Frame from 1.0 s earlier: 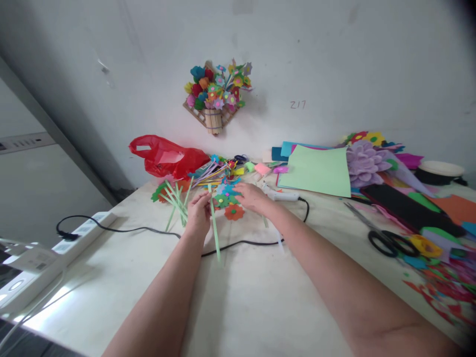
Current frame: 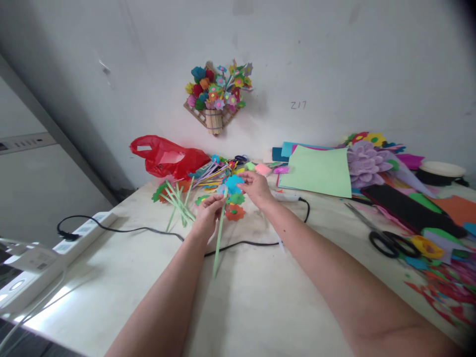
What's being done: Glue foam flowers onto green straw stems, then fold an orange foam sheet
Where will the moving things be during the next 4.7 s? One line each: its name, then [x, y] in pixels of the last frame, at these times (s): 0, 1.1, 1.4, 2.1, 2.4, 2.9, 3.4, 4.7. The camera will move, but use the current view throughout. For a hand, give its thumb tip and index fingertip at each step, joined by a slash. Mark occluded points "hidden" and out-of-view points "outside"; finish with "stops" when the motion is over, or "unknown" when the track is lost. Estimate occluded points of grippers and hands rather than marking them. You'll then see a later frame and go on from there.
right hand: [237, 185]/[234, 176] [234, 186]/[230, 182] [234, 187]/[229, 183] [233, 190]/[226, 187] [234, 192]/[226, 188] [242, 193]/[227, 182] [236, 190]/[224, 189] [234, 192]/[228, 190]

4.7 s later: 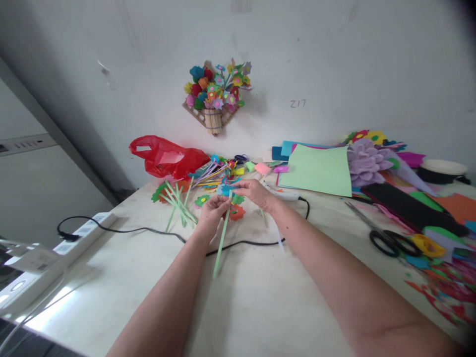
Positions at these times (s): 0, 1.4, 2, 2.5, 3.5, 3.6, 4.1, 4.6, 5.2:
green straw stem: [222, 234] [221, 233] [224, 217] [223, 216] [228, 204] [229, 206] [227, 205] [205, 194] [211, 191]
blue foam flower: [230, 188] [233, 187] [236, 179] [235, 177] [239, 167] [242, 169] [240, 171] [200, 162] [204, 155]
left hand: [233, 200]/[230, 202] [235, 201]/[231, 205] [233, 200]/[231, 209] [230, 199]/[229, 207] [232, 201]/[234, 207] [233, 202]/[234, 208] [230, 201]/[230, 208] [208, 191]/[210, 196] [217, 192]/[217, 198]
right hand: [233, 192]/[227, 190] [233, 193]/[237, 196] [241, 180]/[238, 175] [227, 187]/[230, 195] [239, 178]/[244, 169] [240, 177]/[245, 169] [272, 161]/[270, 168] [224, 190]/[228, 198] [222, 217]/[221, 220]

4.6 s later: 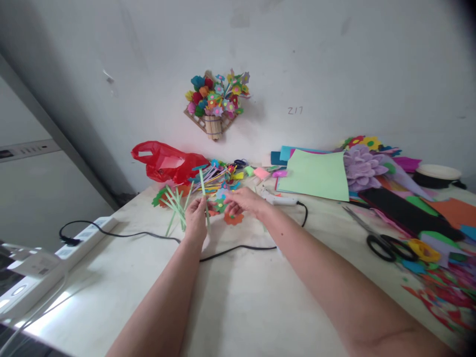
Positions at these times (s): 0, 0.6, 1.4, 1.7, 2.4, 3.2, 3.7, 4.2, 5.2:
green straw stem: [205, 198] [211, 195] [185, 202] [185, 203] [190, 193] [197, 182] [239, 177] [234, 181] [227, 189]
blue foam flower: [200, 168] [204, 161] [186, 177] [186, 180] [193, 181] [211, 151] [260, 151] [244, 148] [246, 167]
bunch of foam flowers on green stems: [175, 202] [175, 202] [174, 201] [174, 201] [176, 200] [183, 177] [224, 177] [223, 181] [221, 179]
left hand: [208, 195]/[209, 201] [216, 197]/[216, 203] [186, 204]/[188, 208] [186, 206]/[188, 210] [193, 208]/[169, 205] [192, 195]/[181, 182] [226, 198]/[226, 197] [234, 201]/[230, 198] [215, 201]/[211, 181]
right hand: [223, 194]/[226, 203] [221, 221]/[219, 224] [235, 189]/[238, 194] [238, 187]/[240, 193] [238, 186]/[240, 192] [237, 188]/[238, 193] [238, 179]/[236, 183] [231, 185]/[237, 195] [220, 191]/[216, 185]

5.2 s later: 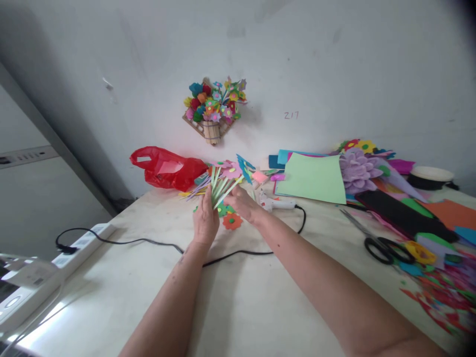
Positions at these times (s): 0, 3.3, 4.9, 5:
blue foam flower: [244, 172] hidden [216, 169] [217, 169]
bunch of foam flowers on green stems: [219, 184] hidden [191, 183] [192, 183]
right hand: [219, 196]/[215, 190] [226, 207]/[225, 200] [224, 200]/[230, 178] [223, 200]/[230, 178]

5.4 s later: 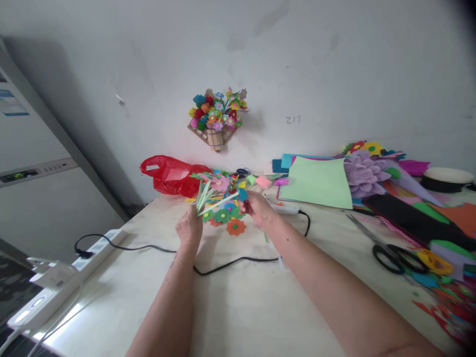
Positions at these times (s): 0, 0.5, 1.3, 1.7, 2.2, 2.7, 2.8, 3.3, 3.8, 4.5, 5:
green straw stem: [219, 204] [191, 203] [180, 207] [185, 210] [189, 214] [188, 215] [188, 215] [187, 215] [187, 215] [187, 215] hidden
blue foam flower: [242, 195] [210, 185] [193, 187] [202, 194] [206, 202] stops
bunch of foam flowers on green stems: [206, 194] [179, 197] [168, 207] [170, 208] [171, 213] [170, 219] stops
left hand: [201, 210]/[196, 211] [180, 212]/[177, 218] [173, 225]/[171, 224] [172, 227]/[171, 224] [177, 228]/[166, 225] [189, 212]/[182, 209] [199, 208]/[197, 213] [248, 201]/[245, 192] [227, 199]/[229, 201] [206, 214]/[199, 214] [209, 213]/[202, 217]
right hand: [240, 190]/[242, 199] [291, 163]/[283, 168] [291, 166]/[288, 167] [264, 178]/[264, 180] [263, 178]/[262, 182] [252, 180]/[255, 187] [252, 178]/[255, 189] [242, 193]/[240, 198] [235, 193]/[231, 203] [238, 221]/[241, 221] [235, 228]/[240, 222]

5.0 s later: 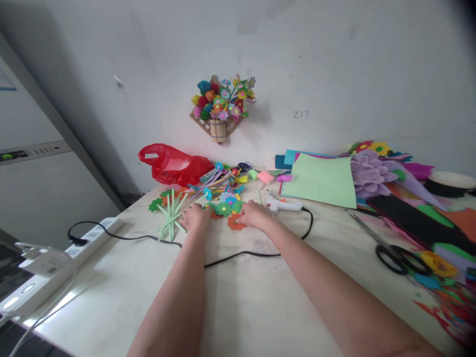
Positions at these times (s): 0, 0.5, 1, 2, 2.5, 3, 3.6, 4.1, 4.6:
orange foam flower with green center: [237, 221] [236, 226] [236, 225] [240, 210] [225, 208] stops
orange foam flower with yellow center: [216, 215] [216, 215] [216, 215] [216, 215] [216, 215] [216, 215] [216, 215] [226, 188] [215, 191]
green foam flower with yellow center: [209, 207] [209, 207] [207, 209] [197, 203] [194, 202] [199, 198] [191, 197] [197, 199] [217, 205]
left hand: [209, 206]/[202, 209] [206, 202]/[200, 205] [204, 207]/[202, 206] [193, 200]/[190, 198] [193, 200]/[189, 197] [199, 194]/[193, 192] [190, 193]/[183, 193] [197, 193]/[191, 195] [220, 201]/[217, 194]
right hand: [237, 222]/[242, 216] [235, 223]/[237, 216] [235, 227]/[236, 219] [242, 209]/[240, 203] [233, 196]/[233, 192] [215, 206]/[206, 192] [211, 204]/[207, 196] [234, 184]/[235, 180] [223, 185]/[224, 183]

